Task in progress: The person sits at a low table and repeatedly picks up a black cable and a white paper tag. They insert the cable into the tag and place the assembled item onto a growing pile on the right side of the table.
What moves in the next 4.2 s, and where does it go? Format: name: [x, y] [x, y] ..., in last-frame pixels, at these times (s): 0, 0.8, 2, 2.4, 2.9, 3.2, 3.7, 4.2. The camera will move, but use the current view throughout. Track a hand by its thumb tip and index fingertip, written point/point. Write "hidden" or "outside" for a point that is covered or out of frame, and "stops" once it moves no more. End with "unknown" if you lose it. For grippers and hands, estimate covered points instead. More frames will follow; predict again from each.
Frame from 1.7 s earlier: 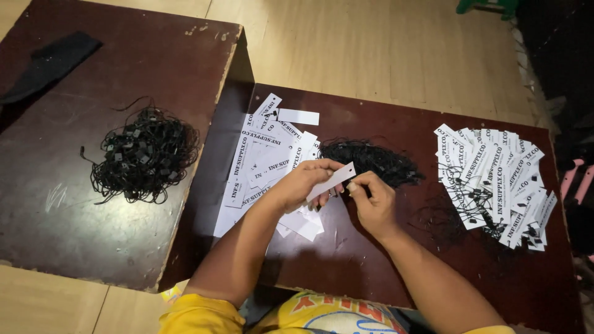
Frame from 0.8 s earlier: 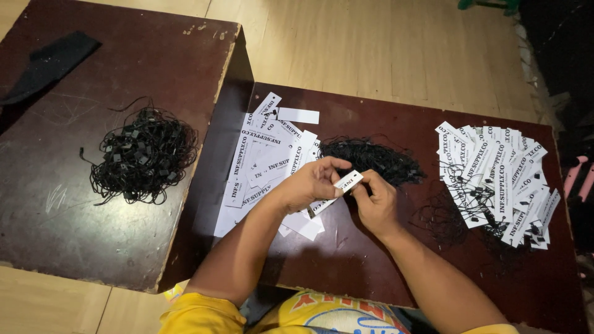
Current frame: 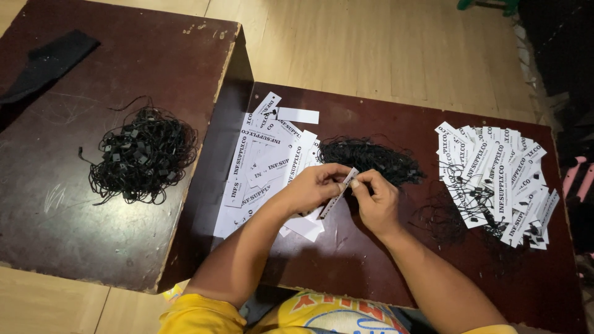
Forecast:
white paper tag: [338, 193] [334, 193] [331, 204] [333, 205] [339, 205] [339, 202] stops
left hand: [343, 188]/[354, 173] [345, 183]/[354, 172] [345, 183]/[346, 182] stops
right hand: [355, 180]/[355, 185] [356, 180]/[353, 185] [350, 185]/[350, 191] [351, 186]/[350, 191] [349, 185]/[349, 192] [347, 187]/[348, 193] [351, 184]/[351, 189] [347, 192]/[355, 176]

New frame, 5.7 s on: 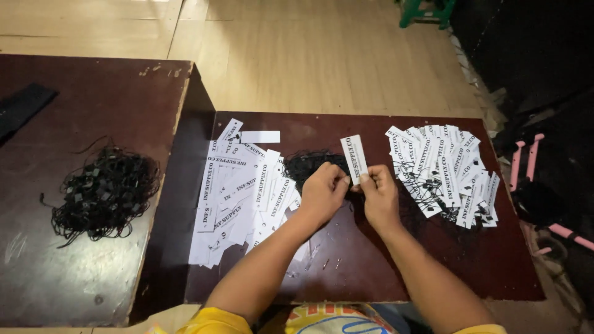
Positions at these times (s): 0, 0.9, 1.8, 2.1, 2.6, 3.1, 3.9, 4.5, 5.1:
white paper tag: [355, 160] [357, 157] [367, 154] [379, 155] [404, 159] [461, 153] [497, 156] [483, 179] [483, 179]
thin black cord: [354, 189] [344, 198] [354, 194] [367, 195] [384, 208] [422, 202] [459, 201] hidden hidden
left hand: [346, 180]/[344, 182] [340, 179]/[338, 181] [350, 194]/[347, 194] [361, 206]/[363, 200] [363, 209]/[368, 208] [365, 215]/[371, 213] [364, 216]/[369, 214] [365, 215]/[366, 213] [345, 186]/[351, 182]
right hand: [365, 175]/[363, 173] [355, 184]/[363, 176] [372, 175]/[372, 173] [377, 179]/[381, 173] [397, 181]/[399, 178] [437, 176]/[446, 172] [478, 180]/[480, 179] [484, 180]/[488, 173] [382, 182]/[382, 176]

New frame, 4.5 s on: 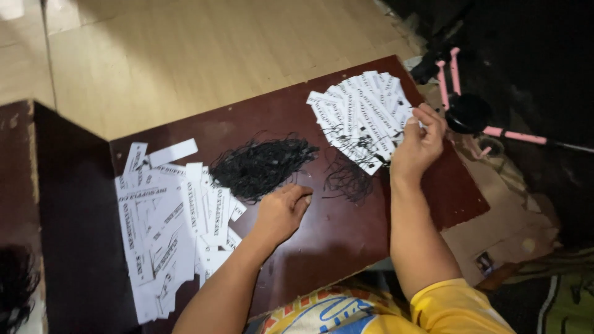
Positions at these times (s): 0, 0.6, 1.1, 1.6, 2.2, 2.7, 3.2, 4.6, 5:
left hand: [310, 198]/[311, 195] [279, 177]/[283, 170] [268, 171]/[269, 165] [257, 168]/[256, 162] [303, 198]/[300, 194] [288, 186]/[282, 187] [300, 187]/[301, 185] [296, 185]/[302, 174] [293, 182]/[295, 174]
right hand: [410, 122]/[412, 113] [316, 157]/[313, 152] [305, 171]/[302, 167] [308, 172]/[311, 172] [310, 171]/[307, 167] [308, 170]/[304, 168] [308, 170]/[304, 167] [309, 170]/[298, 166] [308, 165]/[302, 165]

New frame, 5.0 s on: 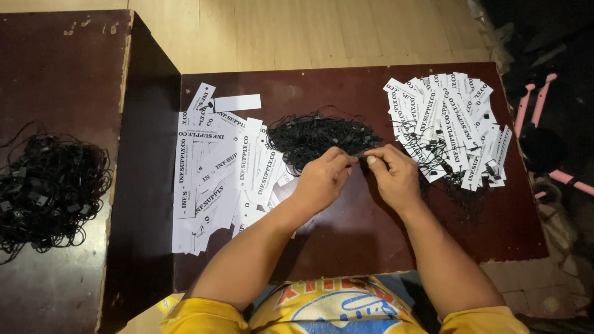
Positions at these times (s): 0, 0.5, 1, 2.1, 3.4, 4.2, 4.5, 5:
thin black cord: [359, 156] [361, 153] [361, 151] [353, 156] [349, 175] hidden hidden [265, 195]
left hand: [349, 168]/[354, 161] [341, 158]/[339, 160] [333, 152]/[331, 155] [328, 150]/[334, 145] [341, 159]/[343, 152] [259, 106]/[265, 97] [244, 126]/[238, 122] [254, 164]/[226, 145]
right hand: [371, 156]/[364, 154] [381, 153]/[375, 150] [387, 149]/[384, 148] [365, 161]/[363, 151] [355, 169]/[353, 172] [259, 250]/[265, 249] [256, 223]/[265, 223] [271, 198]/[274, 201]

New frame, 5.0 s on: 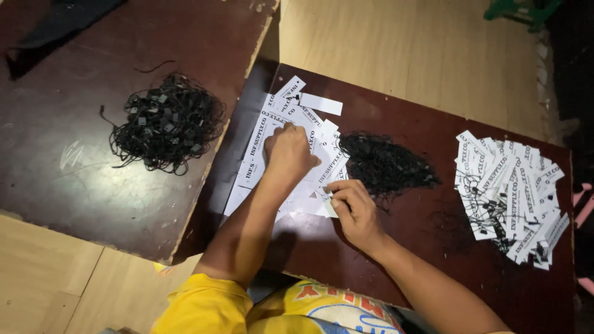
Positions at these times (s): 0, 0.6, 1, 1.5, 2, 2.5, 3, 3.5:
thin black cord: [329, 194] [329, 190] [329, 188] [337, 193] [345, 181] [347, 179] stops
white paper tag: hidden [311, 128] [337, 139] [333, 155] [335, 170] [333, 171] [333, 181] [329, 187]
left hand: [316, 162]/[300, 137] [311, 140]/[309, 122] [332, 150]/[335, 133] [337, 137]/[328, 115] [341, 168]/[341, 162] [337, 173]/[345, 162] [340, 171]/[350, 166] [350, 164]/[348, 177]
right hand: [333, 198]/[334, 202] [336, 185]/[335, 190] [336, 185]/[334, 189] [339, 184]/[340, 190] [354, 175]/[352, 181] [360, 168]/[360, 176] [358, 168]/[358, 175] [356, 174]/[357, 178]

